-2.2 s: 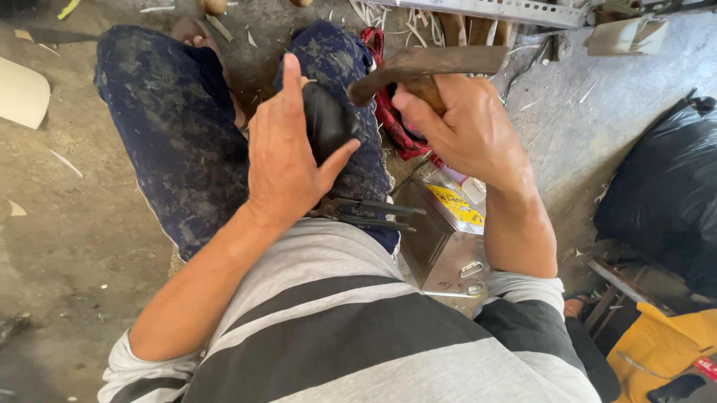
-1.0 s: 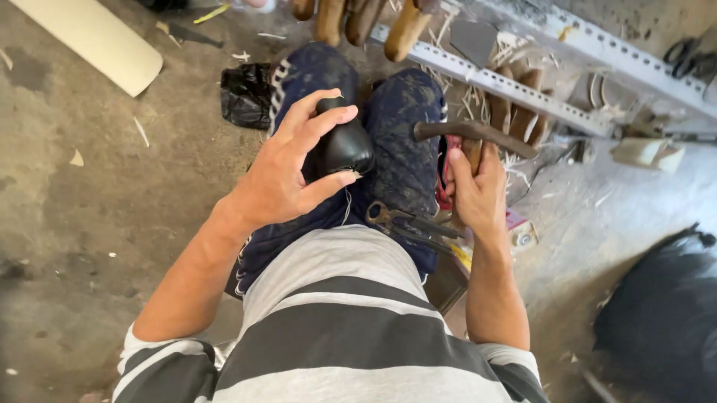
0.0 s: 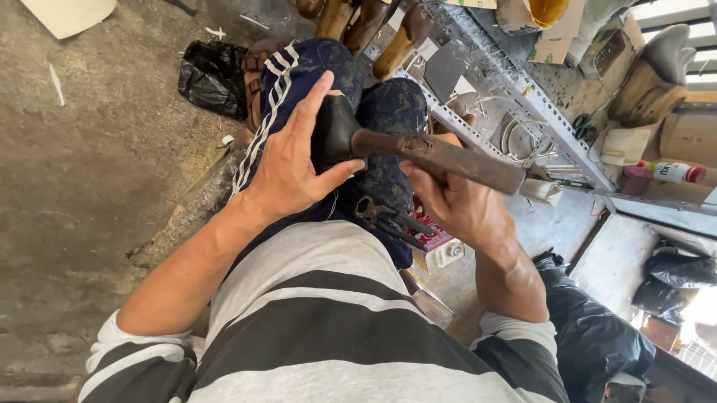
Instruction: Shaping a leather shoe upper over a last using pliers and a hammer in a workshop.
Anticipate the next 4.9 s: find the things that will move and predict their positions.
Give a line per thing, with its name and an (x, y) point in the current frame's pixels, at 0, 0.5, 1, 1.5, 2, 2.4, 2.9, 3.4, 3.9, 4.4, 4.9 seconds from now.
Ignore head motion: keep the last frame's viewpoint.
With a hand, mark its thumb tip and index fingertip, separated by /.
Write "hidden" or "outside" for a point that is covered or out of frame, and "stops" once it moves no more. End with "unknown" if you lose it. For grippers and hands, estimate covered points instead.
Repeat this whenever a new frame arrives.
black leather shoe on a last: (335, 132) (341, 130) (344, 129) (348, 124) (359, 115) (351, 107) (359, 113) (357, 112) (355, 118) (378, 121) (382, 122)
cobbler's hammer with wooden handle: (431, 154) (424, 148) (418, 155) (446, 150) (436, 133) (399, 124) (427, 110) (404, 92) (411, 82) (436, 140) (404, 141)
left hand: (362, 167)/(324, 78) (352, 162)/(316, 70) (346, 158)/(314, 70) (312, 141)/(291, 54) (335, 131)/(322, 70) (332, 130)/(325, 72) (346, 120)/(333, 66) (344, 121)/(332, 67) (346, 125)/(327, 71) (367, 108)/(360, 83) (363, 112)/(355, 86)
right hand: (412, 169)/(414, 154) (403, 161)/(403, 145) (398, 166)/(403, 153) (426, 160)/(434, 141) (407, 143)/(413, 117) (384, 133)/(390, 117) (403, 125)/(401, 115) (376, 103)/(389, 84) (396, 103)/(405, 114) (406, 156)/(407, 145) (390, 157)/(391, 140)

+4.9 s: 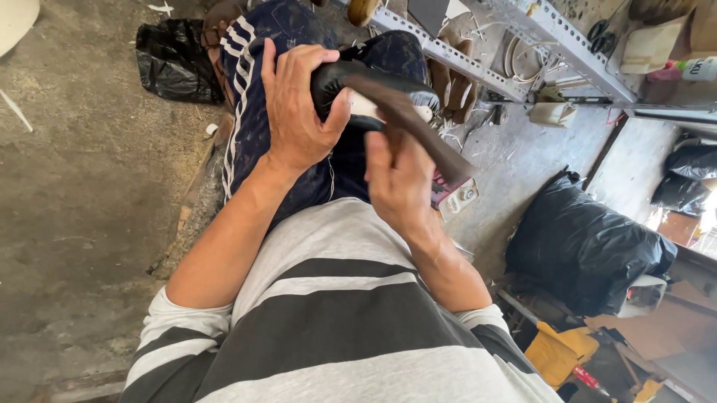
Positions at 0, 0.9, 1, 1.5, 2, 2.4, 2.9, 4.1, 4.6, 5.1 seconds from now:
black leather shoe on a last: (372, 96) (361, 93) (363, 91) (357, 96) (342, 94) (329, 88) (343, 99) (375, 86) (350, 120) (362, 116)
cobbler's hammer with wooden handle: (401, 118) (407, 114) (389, 108) (381, 110) (374, 112) (377, 109) (470, 96) (480, 118) (605, 82) (476, 99)
left hand: (349, 90)/(333, 59) (342, 88)/(328, 61) (341, 87)/(329, 60) (336, 88)/(322, 59) (332, 90)/(321, 58) (325, 92)/(316, 61) (366, 119)/(363, 70) (416, 110)/outside (406, 60)/outside (410, 79)/(389, 29)
right hand: (389, 139)/(386, 119) (388, 135)/(387, 119) (373, 133)/(373, 116) (362, 131)/(361, 120) (360, 132)/(361, 121) (358, 146)/(356, 140) (455, 119)/(449, 105) (455, 120)/(460, 109) (593, 102)/(557, 73) (453, 117)/(447, 118)

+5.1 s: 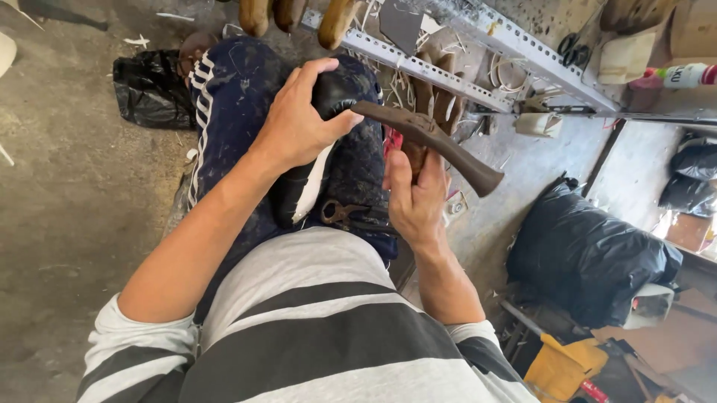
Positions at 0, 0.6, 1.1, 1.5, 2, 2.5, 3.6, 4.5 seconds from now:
black leather shoe on a last: (314, 151) (313, 149) (314, 150) (298, 133) (281, 136) (269, 138) (239, 166) (231, 164)
cobbler's hammer with wooden handle: (420, 134) (426, 134) (411, 121) (421, 156) (382, 195) (358, 179) (354, 155) (319, 180)
left hand: (358, 113)/(336, 63) (356, 111)/(336, 63) (354, 122)/(338, 69) (336, 162)/(302, 77) (327, 156)/(249, 65) (316, 155)/(237, 61) (256, 195)/(166, 109) (205, 195)/(177, 141)
right hand: (396, 154)/(395, 153) (386, 150)/(388, 142) (387, 147)/(382, 141) (401, 164)/(395, 153) (362, 196)/(369, 180) (331, 190)/(337, 173) (321, 181)/(325, 163) (288, 197)/(286, 176)

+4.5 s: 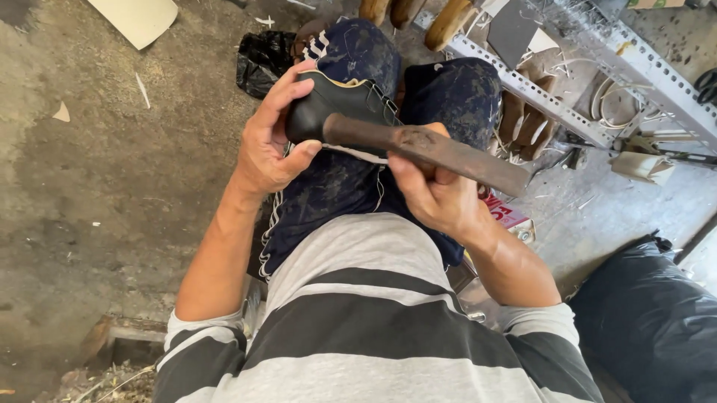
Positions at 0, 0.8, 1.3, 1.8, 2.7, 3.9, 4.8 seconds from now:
black leather shoe on a last: (347, 118) (340, 125) (377, 113) (423, 113) (440, 114) (406, 112) (393, 100)
cobbler's hammer with wooden handle: (423, 148) (409, 123) (517, 145) (392, 158) (545, 163) (671, 48) (669, 70)
left hand: (318, 141)/(311, 87) (295, 138)/(293, 87) (332, 143)/(309, 66) (376, 136)/(369, 93) (449, 148)/(439, 113) (400, 148)/(406, 128) (344, 70)/(414, 71)
right hand: (392, 157)/(392, 138) (389, 131)/(393, 113) (488, 162)/(500, 137) (382, 167)/(396, 158) (521, 158)/(529, 140) (652, 65)/(670, 53) (445, 123)/(486, 86)

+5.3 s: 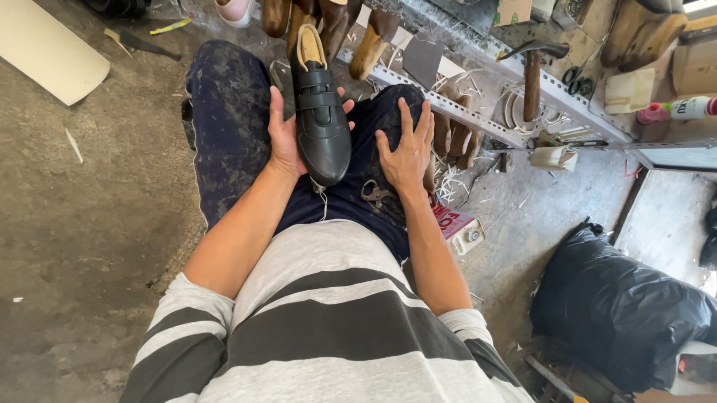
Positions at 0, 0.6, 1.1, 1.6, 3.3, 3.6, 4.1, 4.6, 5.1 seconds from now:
black leather shoe on a last: (319, 110) (316, 108) (317, 109) (343, 103) hidden (256, 36) (247, 62) (290, 49) (336, 53)
metal pincer pliers: (379, 197) (379, 197) (379, 197) (371, 209) (354, 152) (381, 151) (640, 158) (571, 48) (352, 140)
left hand: (269, 90)/(335, 87) (277, 88)/(333, 91) (279, 87)/(334, 92) (299, 140)/(340, 130) unknown
right hand: (378, 131)/(402, 100) (380, 127)/(403, 98) (381, 127)/(403, 97) (384, 191)/(395, 185) (360, 174)/(349, 172) (385, 172)/(380, 171) (627, 150)/(628, 145) (565, 73)/(564, 49) (386, 156)/(382, 154)

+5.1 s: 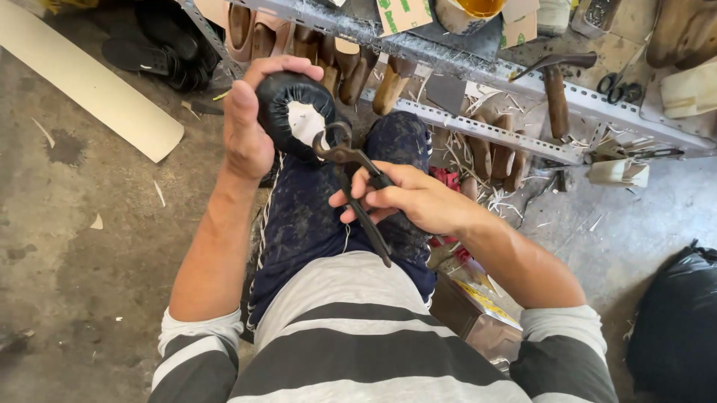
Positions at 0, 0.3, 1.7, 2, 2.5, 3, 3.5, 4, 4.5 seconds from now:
black leather shoe on a last: (297, 115) (321, 132) (351, 178) (359, 184) (368, 174) (383, 176) (400, 164) (409, 161) (416, 161)
metal pincer pliers: (355, 179) (369, 188) (397, 272) stops
red patterned zip bag: (445, 181) (445, 181) (445, 181) (445, 181) (445, 181) (449, 201) (450, 199) (437, 204) (429, 204)
left hand: (238, 87)/(305, 70) (285, 118)/(340, 92) (333, 80)/(370, 122) (352, 99)/(381, 130) (365, 95)/(393, 124) (372, 103)/(397, 131) (387, 94)/(408, 122) (400, 94)/(415, 119) (405, 97)/(422, 120)
right hand: (370, 196)/(364, 195) (381, 196)/(368, 198) (561, 134)/(551, 135) (620, 73)/(628, 72) (633, 84)/(637, 76) (452, 232)/(447, 231) (454, 216)/(486, 206) (437, 221)/(441, 217) (437, 223)/(436, 221)

